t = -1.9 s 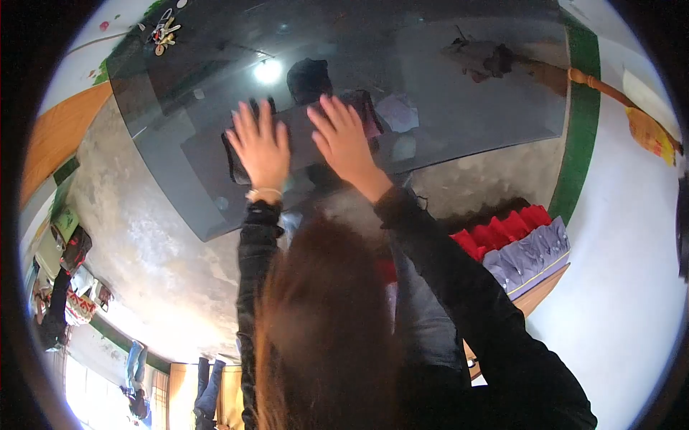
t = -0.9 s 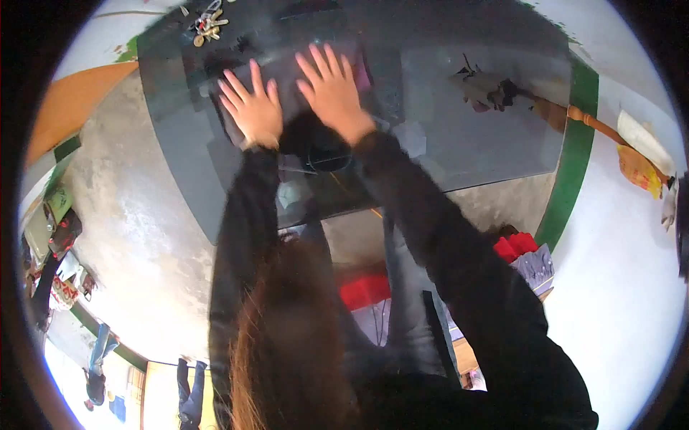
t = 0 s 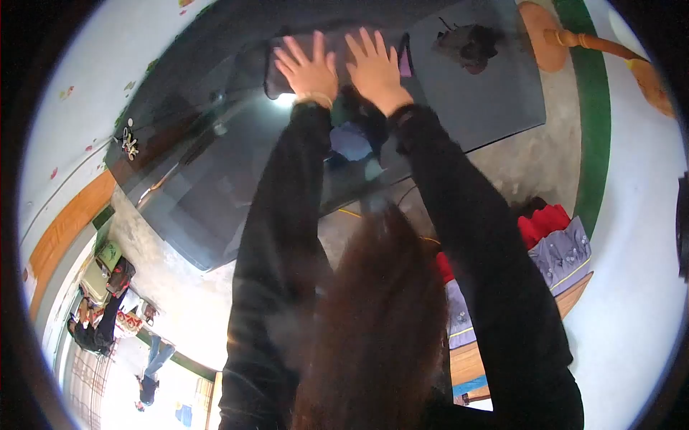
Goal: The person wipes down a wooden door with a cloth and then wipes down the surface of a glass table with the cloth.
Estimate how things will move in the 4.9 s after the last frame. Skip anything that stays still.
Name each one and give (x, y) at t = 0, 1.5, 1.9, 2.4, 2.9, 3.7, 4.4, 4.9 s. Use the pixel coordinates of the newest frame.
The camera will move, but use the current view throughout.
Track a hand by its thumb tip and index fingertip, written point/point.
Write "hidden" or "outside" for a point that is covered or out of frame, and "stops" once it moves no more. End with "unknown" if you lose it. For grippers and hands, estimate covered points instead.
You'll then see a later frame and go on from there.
dark gray and purple cloth: (340, 62) (179, 259) (216, 205) (507, 107) (441, 37) (174, 225) outside (518, 108)
left hand: (331, 55)/(319, 33) (186, 261)/(178, 267) (228, 207)/(209, 215) (496, 120)/(491, 92) (432, 59)/(420, 30) (199, 238)/(183, 242) (403, 21)/outside (496, 129)/(498, 101)
right hand: (348, 67)/(346, 39) (178, 268)/(169, 261) (214, 211)/(193, 205) (506, 114)/(512, 88) (449, 44)/(452, 15) (177, 229)/(161, 227) outside (517, 109)/(530, 86)

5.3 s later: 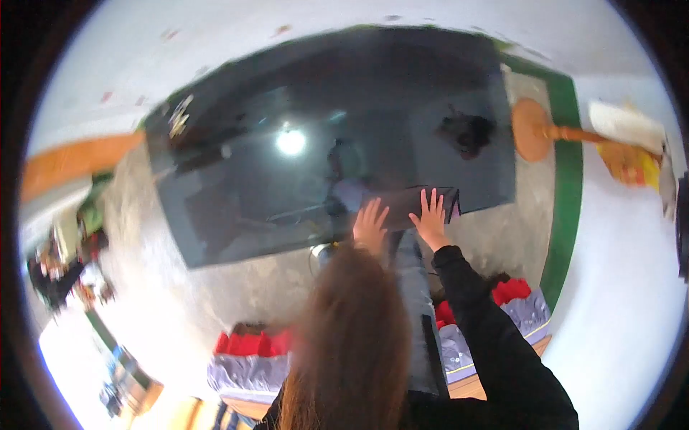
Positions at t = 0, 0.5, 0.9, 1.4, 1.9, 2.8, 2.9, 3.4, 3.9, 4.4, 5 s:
dark gray and purple cloth: (405, 209) (247, 237) (288, 228) (447, 177) (478, 90) (471, 54) (470, 52) (375, 62) (220, 188) (249, 224) (460, 172)
left hand: (386, 229)/(386, 205) (244, 255)/(232, 241) (286, 248)/(269, 232) (435, 191)/(433, 162) (468, 100)/(458, 83) (469, 73)/(460, 55) (470, 73)/(461, 54) (379, 91)/(361, 71) (240, 212)/(216, 206) (283, 250)/(253, 244) (455, 209)/(444, 180)
right hand: (410, 214)/(423, 189) (252, 239)/(244, 212) (296, 230)/(293, 206) (456, 176)/(467, 158) (485, 97)/(489, 79) (478, 54)/(476, 40) (479, 55)/(475, 40) (384, 57)/(374, 40) (218, 187)/(208, 182) (254, 222)/(234, 217) (467, 174)/(469, 150)

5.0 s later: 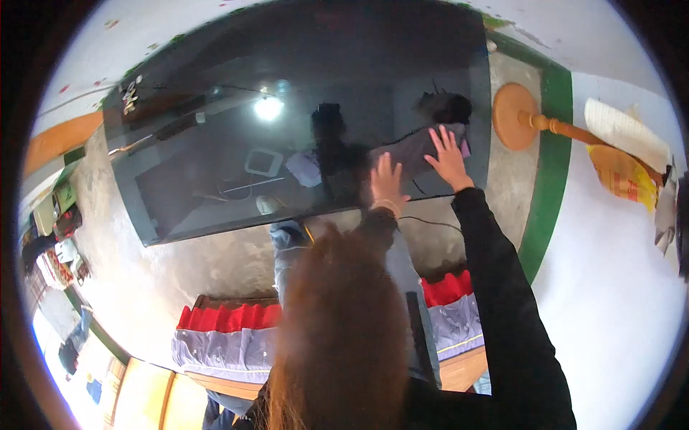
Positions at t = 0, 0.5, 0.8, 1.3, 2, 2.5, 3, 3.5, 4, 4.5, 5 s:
dark gray and purple cloth: (416, 154) (391, 187) (275, 187) (145, 212) (144, 145) (261, 30) (470, 87) (431, 168) (205, 196) (176, 215) (333, 190)
right hand: (425, 157)/(429, 130) (401, 194)/(411, 169) (289, 181)/(274, 153) (146, 208)/(133, 203) (149, 141)/(135, 129) (268, 30)/(259, 8) (472, 95)/(482, 73) (437, 179)/(454, 158) (218, 192)/(202, 172) (186, 213)/(169, 200) (355, 200)/(353, 169)

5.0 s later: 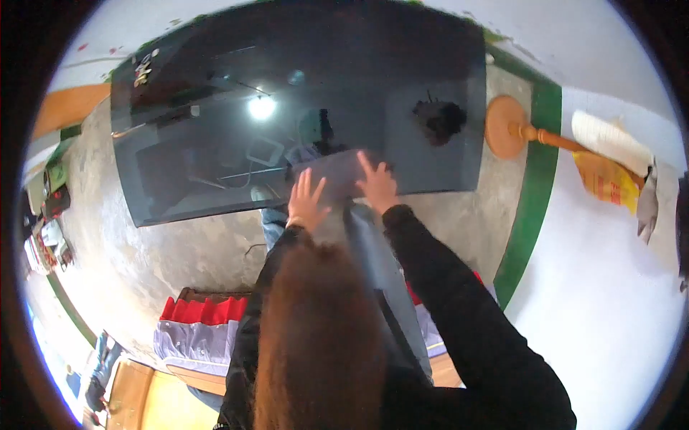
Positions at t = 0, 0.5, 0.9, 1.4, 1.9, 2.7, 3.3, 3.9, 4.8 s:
dark gray and purple cloth: (339, 175) (374, 171) (224, 196) (146, 206) (126, 180) (114, 93) (117, 174) (170, 220) (136, 207)
left hand: (328, 208)/(323, 176) (346, 189)/(358, 169) (212, 214)/(214, 199) (150, 228)/(141, 211) (127, 199)/(121, 185) (111, 117)/(110, 104) (115, 184)/(117, 179) (168, 227)/(173, 224) (132, 203)/(135, 199)
right hand: (359, 187)/(360, 156) (393, 186)/(405, 156) (247, 206)/(237, 175) (157, 200)/(142, 181) (135, 181)/(122, 157) (119, 98)/(121, 78) (120, 189)/(120, 171) (180, 229)/(181, 214) (146, 222)/(149, 203)

